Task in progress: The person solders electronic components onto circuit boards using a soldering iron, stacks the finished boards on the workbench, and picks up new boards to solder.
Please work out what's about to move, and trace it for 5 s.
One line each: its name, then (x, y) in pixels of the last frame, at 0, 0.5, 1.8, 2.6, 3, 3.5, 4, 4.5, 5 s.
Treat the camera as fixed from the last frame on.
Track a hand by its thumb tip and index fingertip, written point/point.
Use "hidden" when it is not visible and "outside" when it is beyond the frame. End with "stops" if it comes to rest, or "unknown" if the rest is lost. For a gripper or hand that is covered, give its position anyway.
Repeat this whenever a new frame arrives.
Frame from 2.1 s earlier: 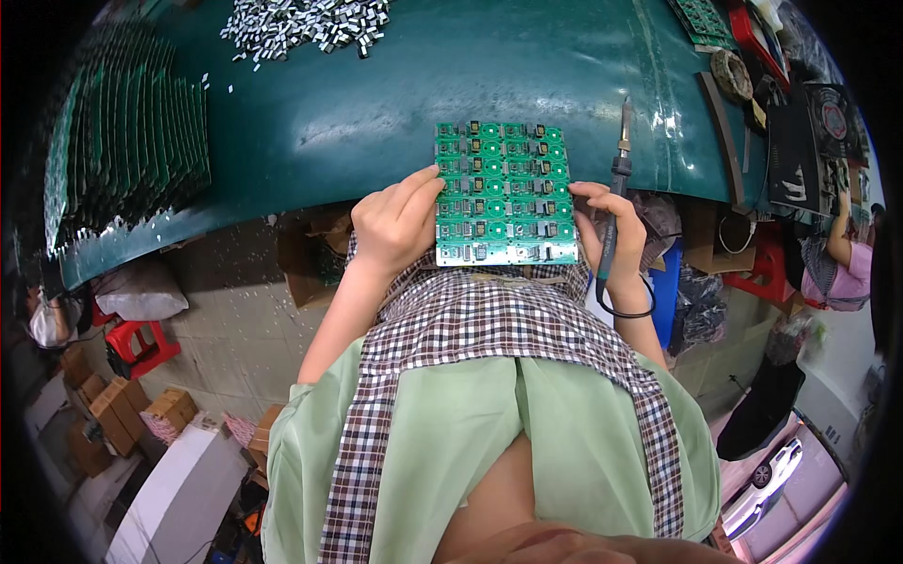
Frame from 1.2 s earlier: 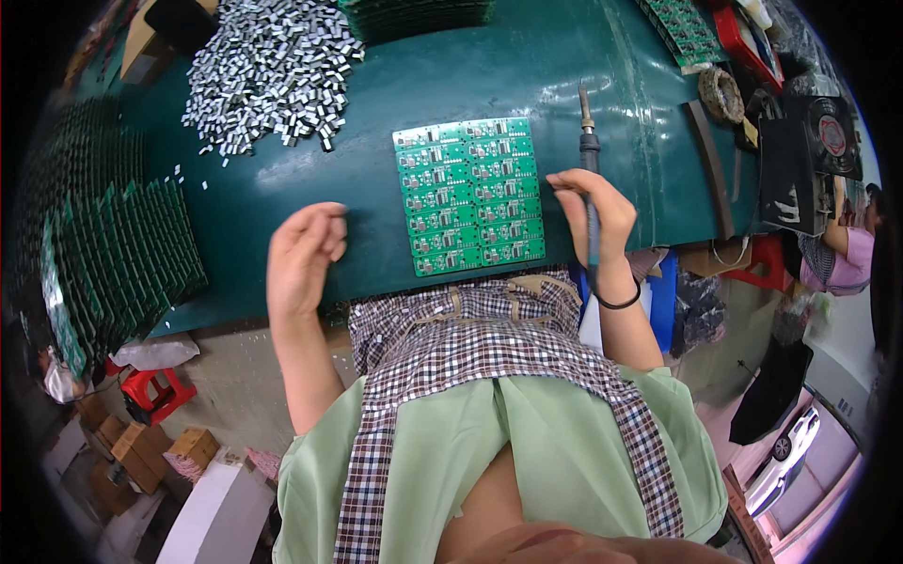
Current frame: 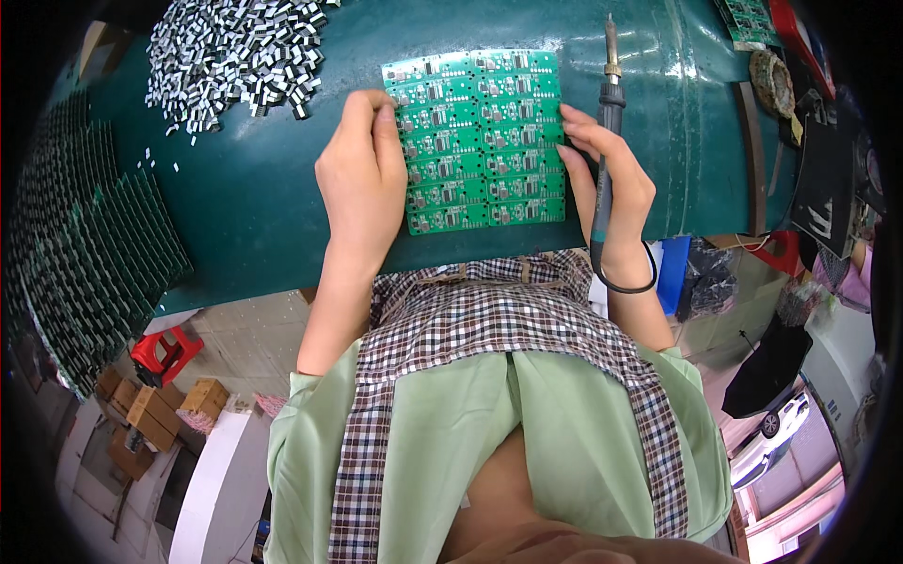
green circuit board panel: (477, 141) (484, 182) (491, 174) stops
soldering iron: (608, 134) (648, 204) (613, 203) (627, 195) (635, 203) (621, 215) (630, 233) (622, 237) (628, 249)
thin solder wire: hidden (356, 250) (389, 228) hidden hidden (401, 251) hidden hidden hidden
left hand: (384, 112)/(387, 109) (479, 127)/(479, 118) (500, 121)/(497, 111) (495, 118)/(497, 107) (494, 131)/(494, 121) (503, 145)/(504, 133) (513, 158)/(509, 153) (513, 168)/(511, 160) (505, 181)/(505, 171)
right hand: (565, 147)/(572, 125) (700, 276)/(680, 172) (600, 197)/(605, 174) (613, 184)/(616, 162) (624, 196)/(628, 173) (609, 203)/(613, 182) (620, 224)/(626, 202) (615, 227)/(615, 209) (624, 239)/(624, 223)

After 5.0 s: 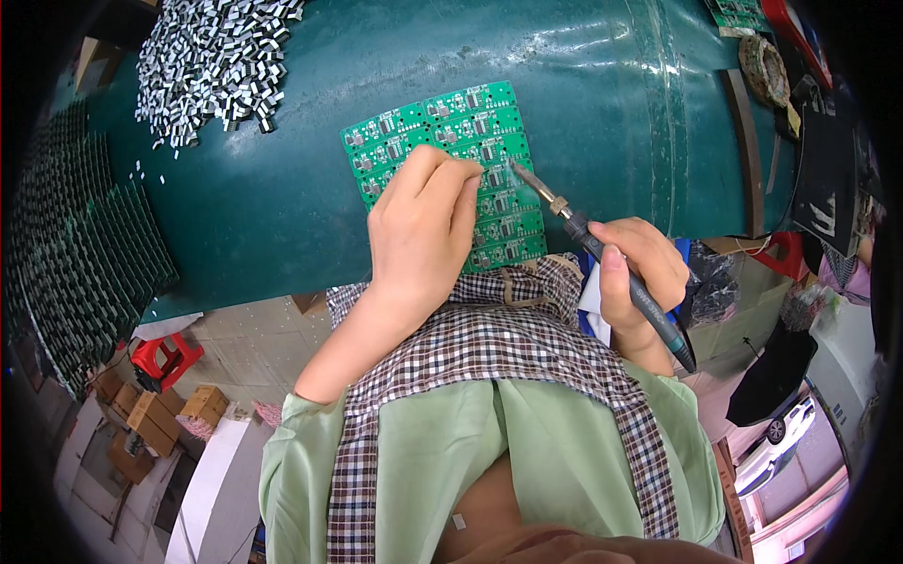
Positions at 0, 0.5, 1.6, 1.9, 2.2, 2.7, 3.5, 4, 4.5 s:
soldering iron: (602, 255) (595, 267) (602, 299) (597, 304) (591, 309) (597, 318) (620, 316) (606, 312) (608, 300)
thin solder wire: hidden hidden hidden (491, 227) (492, 232) (494, 241) hidden hidden (343, 183)
left hand: (470, 187)/(468, 176) (477, 191)/(484, 181) (482, 226)/(484, 221) (486, 229)/(489, 223) (490, 232)/(491, 229) (486, 245)/(489, 242) (395, 263)/(397, 254) (286, 165)/(280, 157) (350, 180)/(345, 170)
right hand: (599, 244)/(598, 227) (585, 256)/(585, 238) (595, 291)/(593, 273) unknown

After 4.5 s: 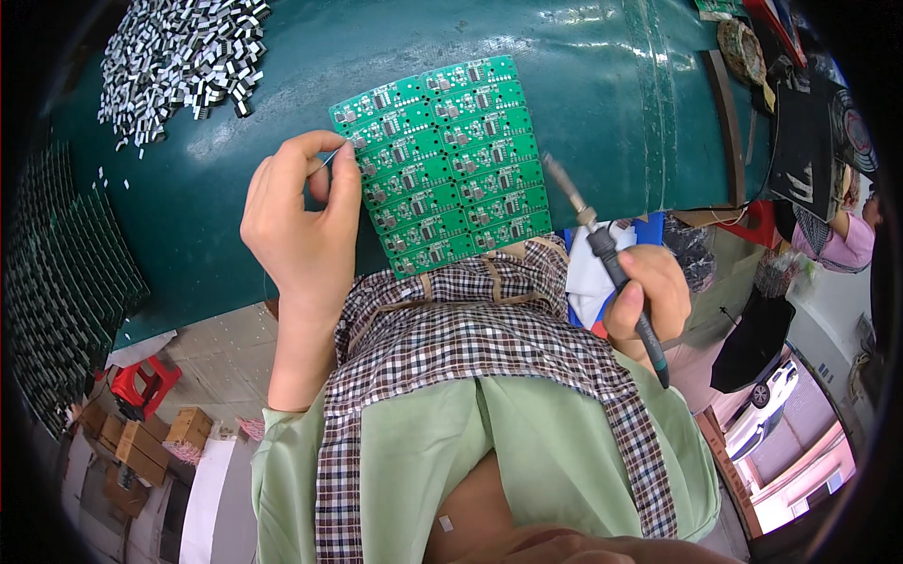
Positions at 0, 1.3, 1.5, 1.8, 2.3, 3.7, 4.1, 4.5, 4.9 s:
soldering iron: (612, 264) (532, 208) (533, 220) (530, 220) (541, 233) (527, 251) (539, 261) (532, 267) (543, 273)
thin solder wire: (329, 159) (376, 145) (383, 152) (390, 148) (391, 161) hidden (397, 192) (396, 200) (394, 209)
left hand: (336, 156)/(331, 146) (385, 144)/(378, 135) (381, 157)/(379, 146) (391, 155)/(384, 146) (390, 166)/(387, 157) (406, 175)/(396, 170) (405, 195)/(395, 189) (409, 192)/(405, 185) (399, 209)/(397, 199)
right hand: (622, 277)/(625, 255) (528, 200)/(527, 174) (531, 212)/(525, 187) (525, 208)/(522, 183) (540, 223)/(539, 201) (525, 245)/(525, 220) (538, 254)/(539, 234) (528, 262)/(529, 242) (544, 270)/(547, 250)

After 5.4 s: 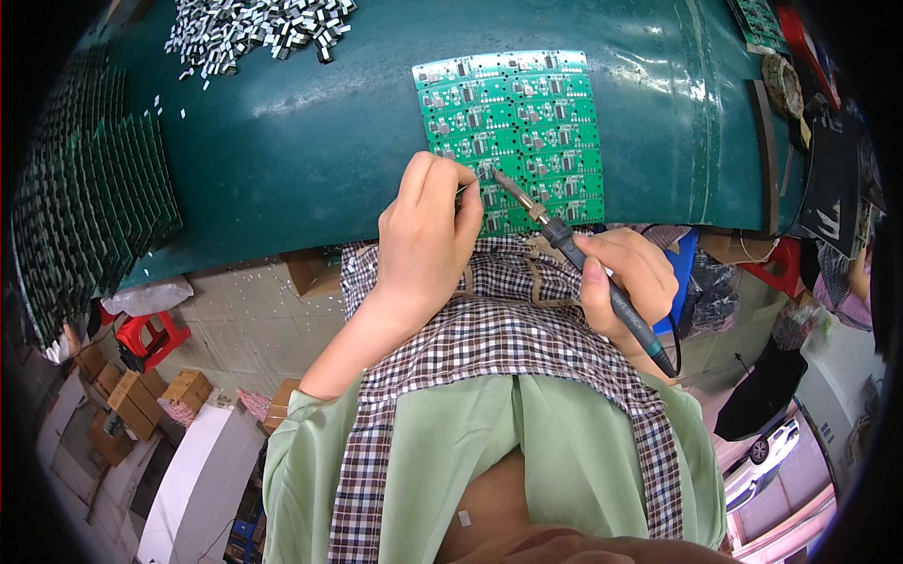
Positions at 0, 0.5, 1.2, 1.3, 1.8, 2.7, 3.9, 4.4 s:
soldering iron: (583, 264) (588, 275) (579, 290) (582, 290) (581, 288) (648, 205) (670, 17) outside
thin solder wire: (466, 188) (473, 194) (478, 203) (479, 205) (482, 211) (430, 191) hidden hidden
left hand: (466, 189)/(466, 180) (469, 200)/(466, 195) (472, 208)/(477, 200) (470, 210)/(473, 203) (473, 220)/(473, 209) (443, 192)/(420, 166) unknown
right hand: (582, 257)/(584, 240) (590, 272)/(591, 254) (579, 283)/(580, 267) (583, 287)/(586, 271) (580, 282)/(581, 268) (615, 216)/(648, 189) (640, 3)/outside outside

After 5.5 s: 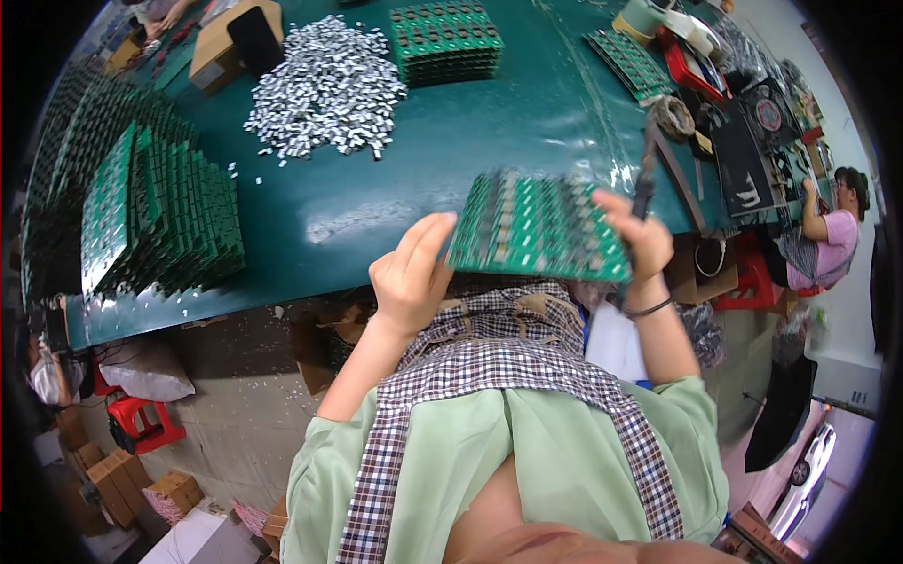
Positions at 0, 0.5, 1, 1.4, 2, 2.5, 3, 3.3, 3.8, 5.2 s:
green circuit board panel: (536, 226) (503, 236) (509, 229) (512, 232) (491, 245) (494, 259) (496, 257) (495, 250) (494, 246) (494, 269)
soldering iron: (643, 190) (578, 205) (581, 199) (584, 198) (571, 210) (567, 220) (570, 218) (580, 208) (580, 203) (539, 190)
left hand: (443, 243)/(438, 210) (433, 248)/(441, 235) (442, 241)/(445, 228) (447, 246)/(452, 233) (432, 253)/(427, 238) (433, 265)/(435, 256) (432, 264)/(433, 251) (434, 257)/(431, 243) (433, 252)/(431, 237) (432, 272)/(436, 265)
right hand: (599, 215)/(604, 207) (553, 222)/(559, 214) (560, 221)/(562, 209) (560, 222)/(563, 210) (548, 225)/(552, 218) (553, 249)/(549, 233) (550, 245)/(549, 227) (553, 235)/(556, 213) (554, 230)/(558, 208) (524, 212)/(520, 197)

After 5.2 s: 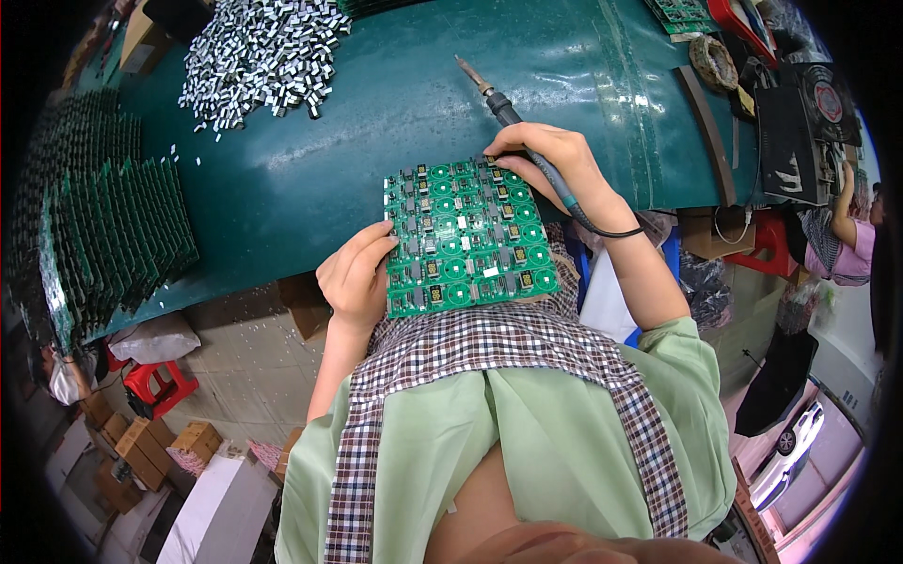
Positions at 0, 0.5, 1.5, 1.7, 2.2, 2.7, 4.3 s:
green circuit board panel: (463, 234) (461, 234) (464, 224) (467, 227) (466, 223) (455, 147) (433, 173)
soldering iron: (522, 137) (528, 141) (591, 189) (559, 191) (601, 183) (569, 109) (634, 178)
left hand: (388, 242)/(389, 238) (387, 241)/(387, 235) (380, 240)/(383, 226) (382, 241)/(388, 230) (383, 234)/(387, 226) (399, 152)/(378, 162) (265, 88)/(252, 71)
right hand: (503, 164)/(496, 146) (501, 176)/(501, 149) (551, 240)/(556, 216) (535, 245)/(538, 223) (558, 222)/(561, 199) (525, 125)/(543, 104) (656, 238)/(606, 169)

